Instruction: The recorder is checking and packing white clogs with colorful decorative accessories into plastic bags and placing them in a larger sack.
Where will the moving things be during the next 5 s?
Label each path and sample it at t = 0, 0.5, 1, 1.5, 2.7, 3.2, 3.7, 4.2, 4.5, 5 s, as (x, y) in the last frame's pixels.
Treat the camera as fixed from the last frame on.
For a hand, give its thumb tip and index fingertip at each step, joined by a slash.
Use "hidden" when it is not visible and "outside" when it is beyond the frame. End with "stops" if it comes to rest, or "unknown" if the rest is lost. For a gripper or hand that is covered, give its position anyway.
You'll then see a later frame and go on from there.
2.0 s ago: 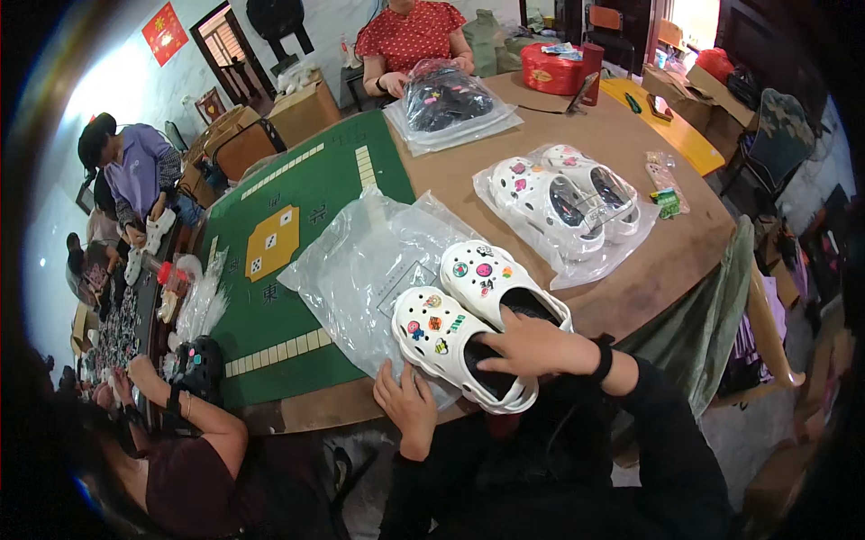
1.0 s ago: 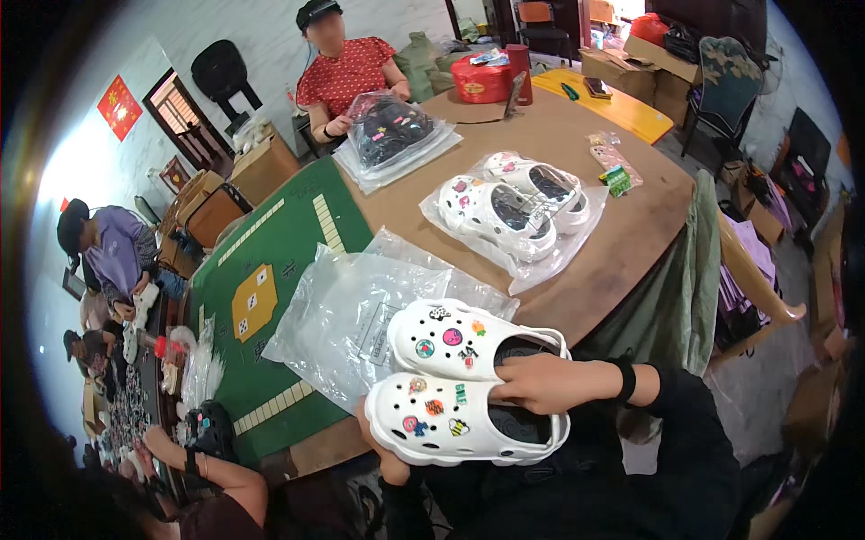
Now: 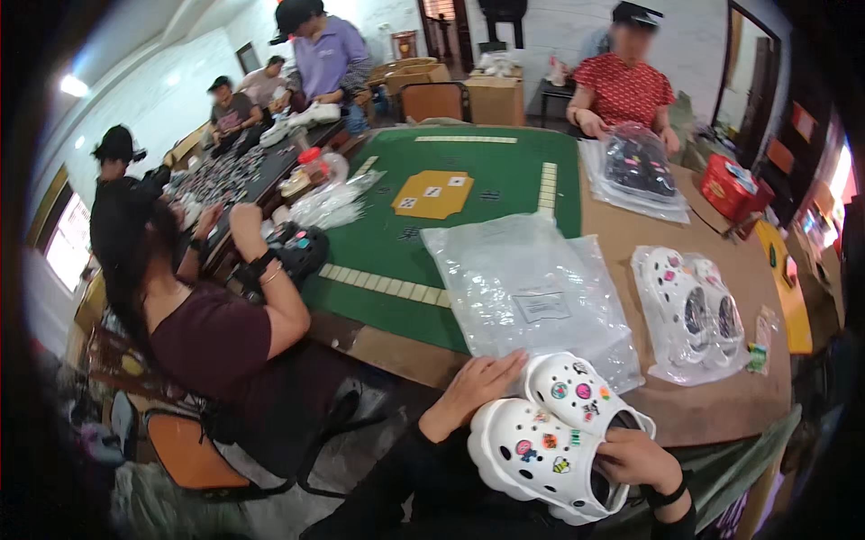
white clog with colorful charms: (545, 459) (574, 424) (569, 413) (567, 401) (547, 373) (543, 368) (542, 367) (540, 362) (536, 360) (529, 359)
white clog with colorful charms: (585, 398) (623, 384) (628, 391) (626, 376) (616, 361) (607, 350) (600, 347) (603, 358) (602, 358) (594, 372)
clear plastic zip bag with printed label: (520, 290) (533, 297) (540, 301) (537, 286) (541, 282) (516, 285) (506, 282) (509, 279) (509, 274) (517, 274)
left hand: (500, 383)/(523, 357) (505, 395)/(537, 369) (529, 390)/(539, 372) (542, 403)/(556, 390) (530, 358)/(538, 351) (519, 350)/(530, 347) (531, 365)/(517, 345) (518, 360)/(512, 348) (510, 359)/(506, 344) (501, 352)/(496, 341)
right hand: (598, 463)/(594, 454) (620, 445)/(617, 432) (608, 450)/(609, 437) (609, 436)/(608, 419) (583, 419)/(584, 408) (581, 399)/(578, 383) (584, 405)/(587, 385) (616, 341)/(616, 306) (605, 325)/(604, 299) (611, 323)/(618, 321)

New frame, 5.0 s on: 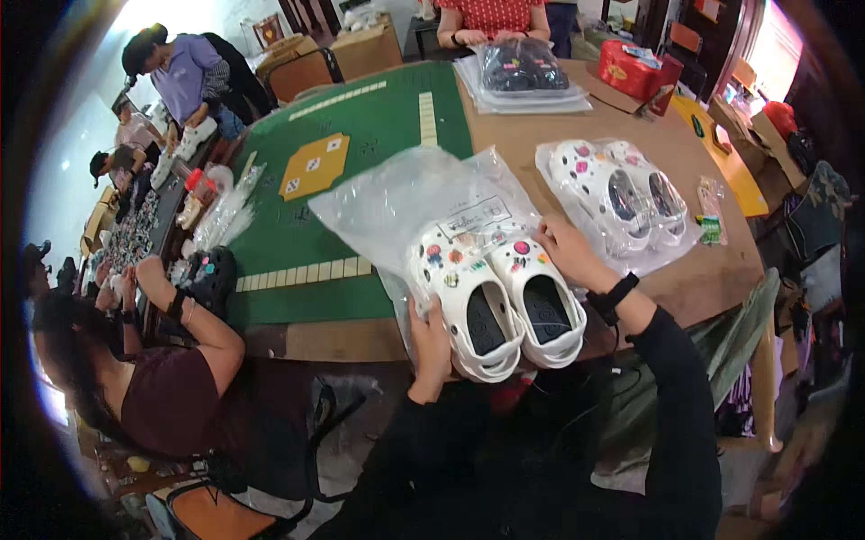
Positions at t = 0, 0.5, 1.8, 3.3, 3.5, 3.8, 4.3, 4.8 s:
clear plastic zip bag with printed label: (419, 219) (429, 222) (446, 225) (447, 226) stops
right hand: (537, 238)/(544, 234) (551, 255)/(548, 246) (565, 247)/(568, 248) (581, 236)/(579, 238) (579, 239)/(579, 245) (572, 250)/(574, 251) (583, 269)/(592, 270) (566, 399)/(561, 315)

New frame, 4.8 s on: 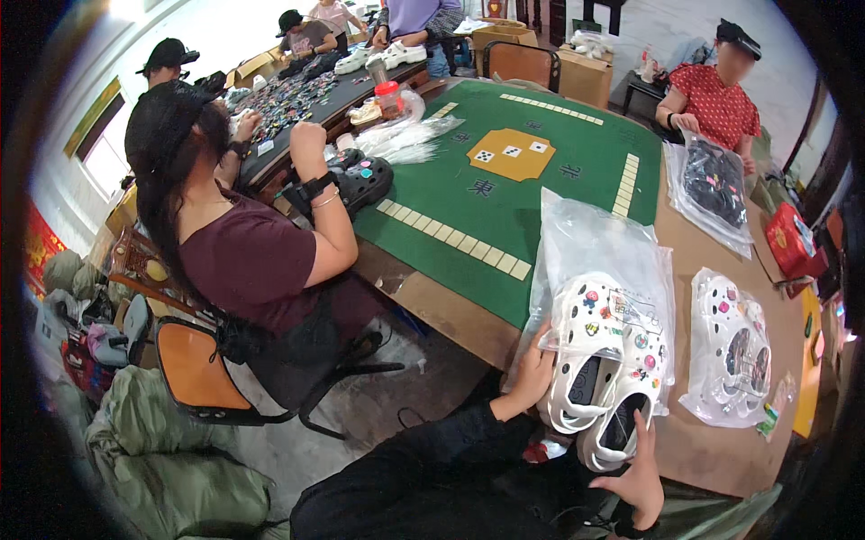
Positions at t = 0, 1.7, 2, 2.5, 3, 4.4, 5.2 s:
white clog with colorful charms: (630, 390) (638, 372) stops
right hand: (595, 483)/(642, 414) (631, 395)/(663, 346) (655, 374)/(668, 341) (662, 377)/(672, 352) stops

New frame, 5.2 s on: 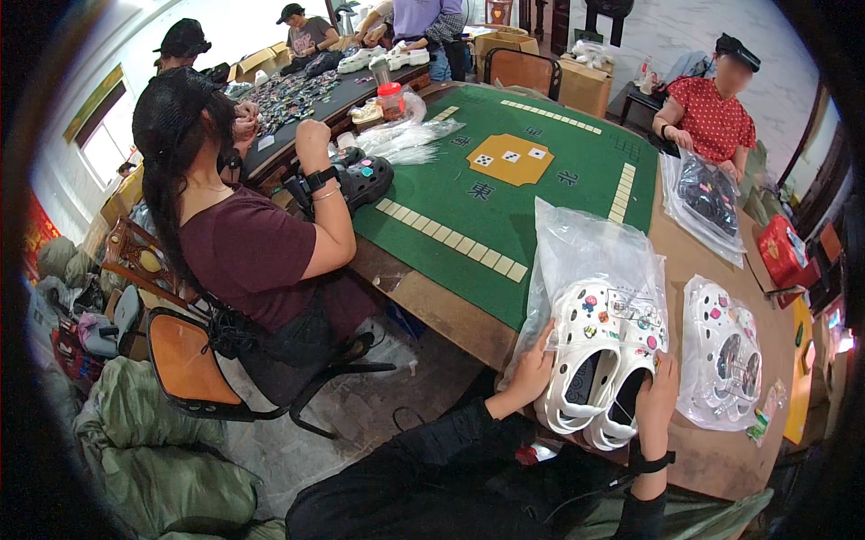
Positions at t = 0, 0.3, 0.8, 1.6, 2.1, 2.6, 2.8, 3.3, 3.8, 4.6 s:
white clog with colorful charms: (581, 354) (581, 354) (580, 352) (581, 354) (586, 350) (601, 331) (597, 324) (574, 310) stops
white clog with colorful charms: (631, 371) (631, 371) (630, 374) (638, 370) (638, 370) (638, 370) (638, 370) (615, 375) (614, 374) (594, 370)
clear plastic zip bag with printed label: (596, 286) (596, 286) (596, 288) (592, 294) (594, 301) (586, 298) (578, 294) (583, 294) (581, 292) (576, 290)
left hand: (550, 349)/(550, 318) (551, 349)/(550, 317) (550, 349)/(550, 323) (550, 355)/(551, 323) (542, 344)/(540, 315) (542, 365)/(547, 331) (539, 363)/(542, 338) (527, 341)/(536, 326) (541, 357)/(554, 344) (562, 369)/(577, 370)

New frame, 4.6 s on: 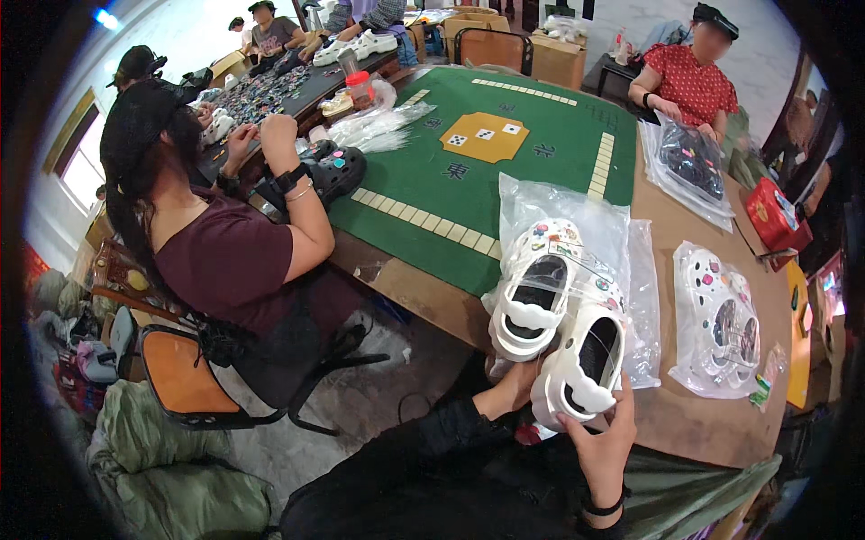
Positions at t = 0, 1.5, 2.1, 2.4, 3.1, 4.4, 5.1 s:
white clog with colorful charms: (537, 288) (537, 288) (537, 288) (537, 288) (537, 288) (584, 281) (561, 287)
white clog with colorful charms: (585, 346) (591, 317) (575, 307) (596, 304) (615, 305) stops
clear plastic zip bag with printed label: (561, 265) (564, 269) (553, 261) (563, 269) (573, 292) (575, 283) (581, 292)
left hand: (553, 346)/(569, 346) (553, 358)/(556, 338) (536, 357)/(536, 333) (538, 364)/(543, 358) (557, 393)/(560, 372) (545, 391)/(539, 375) (546, 387)/(551, 373)
right hand: (562, 419)/(605, 393) (566, 384)/(606, 359) (547, 369)/(590, 328) (579, 366)/(623, 342) (599, 367)/(632, 330) (585, 360)/(598, 337) (576, 398)/(587, 370)

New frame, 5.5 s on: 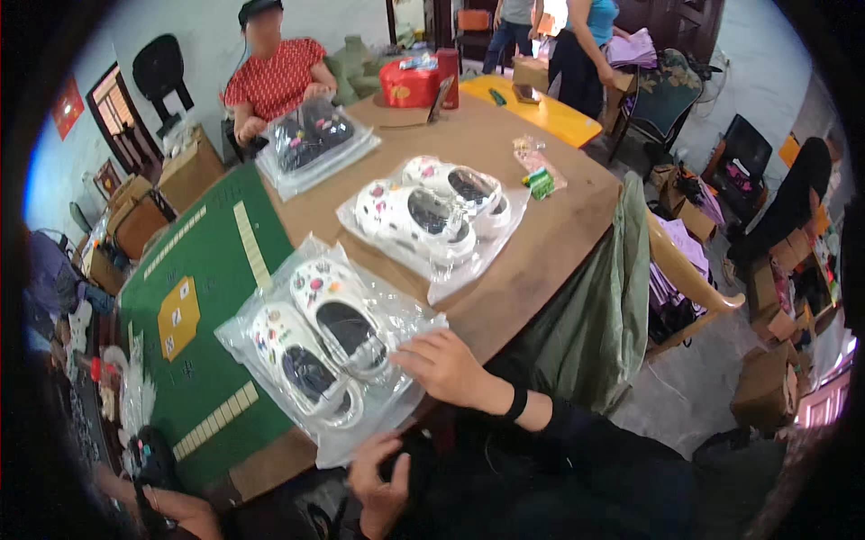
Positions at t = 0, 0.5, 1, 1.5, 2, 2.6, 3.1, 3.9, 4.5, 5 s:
clear plastic zip bag with printed label: (324, 348) (329, 356) (342, 353) (342, 356) (342, 354) (337, 355) stops
left hand: (404, 458)/(392, 442) (316, 470)/(305, 461) (340, 467)/(325, 452) (336, 474)/(315, 448) (372, 474)/(350, 457) (454, 445)/(458, 437) (444, 425)/(448, 429) (449, 419)/(458, 420) (450, 419)/(459, 416) (452, 412)/(465, 414)
right hand: (421, 371)/(399, 362) (438, 346)/(435, 330) (446, 332)/(444, 321) (454, 329)/(449, 331) (456, 343)/(459, 350) (439, 427)/(444, 429) (435, 430)/(437, 429) (450, 413)/(457, 413) (449, 419)/(446, 428) (454, 410)/(456, 419)

